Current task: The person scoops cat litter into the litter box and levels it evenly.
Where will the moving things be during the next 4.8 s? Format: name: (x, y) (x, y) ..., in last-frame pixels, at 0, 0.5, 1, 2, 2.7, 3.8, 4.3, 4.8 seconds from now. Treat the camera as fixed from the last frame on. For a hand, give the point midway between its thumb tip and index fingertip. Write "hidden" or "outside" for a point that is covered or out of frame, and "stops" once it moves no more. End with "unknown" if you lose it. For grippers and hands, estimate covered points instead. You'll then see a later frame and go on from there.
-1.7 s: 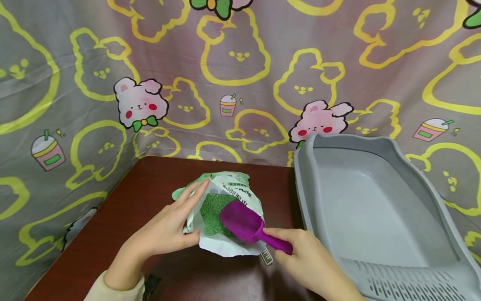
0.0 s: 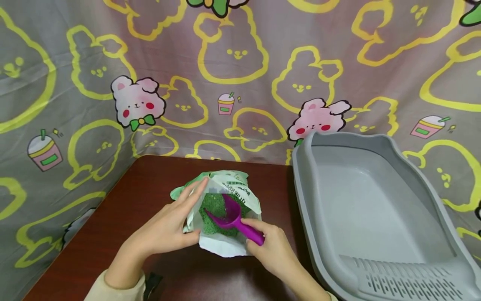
purple plastic scoop: (234, 219) (240, 223) (242, 224) (243, 228) (249, 219) (302, 195) (338, 172) (366, 164)
right hand: (244, 232) (254, 241) (258, 245) (267, 249) (277, 240) (333, 221) (370, 198) (393, 186)

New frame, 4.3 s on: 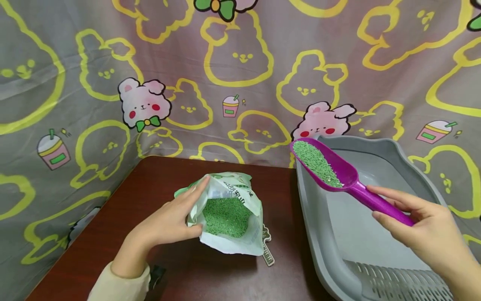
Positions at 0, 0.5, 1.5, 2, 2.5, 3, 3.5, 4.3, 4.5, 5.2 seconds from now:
purple plastic scoop: (342, 176) (371, 168) (368, 186) (369, 199) (368, 208) (375, 215) (377, 214) (384, 211) (385, 210) (388, 208)
right hand: (374, 202) (398, 190) (387, 201) (389, 215) (389, 224) (397, 228) (402, 224) (408, 221) (409, 220) (411, 219)

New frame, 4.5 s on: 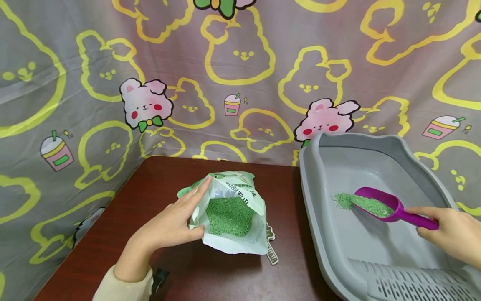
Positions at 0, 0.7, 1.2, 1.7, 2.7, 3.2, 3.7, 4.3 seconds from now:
purple plastic scoop: (390, 208) (393, 206) (389, 203) (389, 203) (388, 201) (385, 199) (382, 196) (379, 193)

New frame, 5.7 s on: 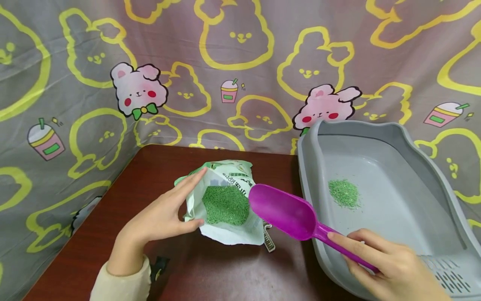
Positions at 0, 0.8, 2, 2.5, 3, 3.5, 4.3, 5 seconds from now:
purple plastic scoop: (300, 221) (269, 223) (253, 221) (252, 221) (249, 220) (245, 218) (238, 213) (237, 213)
right hand: (338, 251) (305, 244) (277, 237) (273, 237) (266, 236) (261, 233) (252, 230) (249, 228)

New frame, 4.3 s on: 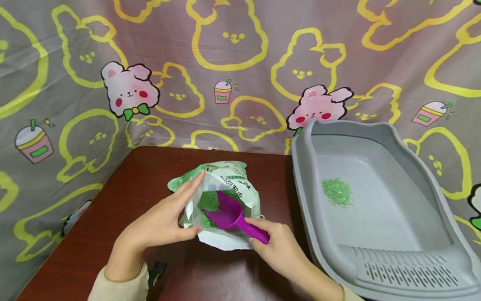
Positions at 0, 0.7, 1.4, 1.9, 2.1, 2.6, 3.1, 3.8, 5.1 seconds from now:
purple plastic scoop: (233, 215) (232, 215) (238, 218) (239, 219) (239, 219) (243, 222) (245, 223) (249, 216) (276, 206)
right hand: (248, 231) (245, 230) (253, 238) (259, 242) (261, 243) (269, 246) (272, 248) (279, 241) (307, 233)

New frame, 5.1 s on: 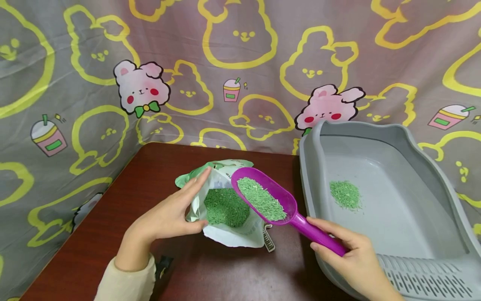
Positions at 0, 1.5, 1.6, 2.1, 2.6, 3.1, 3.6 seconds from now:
purple plastic scoop: (281, 207) (338, 189) (343, 188) (366, 186) (379, 190) (382, 196) (381, 203)
right hand: (311, 234) (367, 223) (371, 222) (391, 220) (403, 217) stops

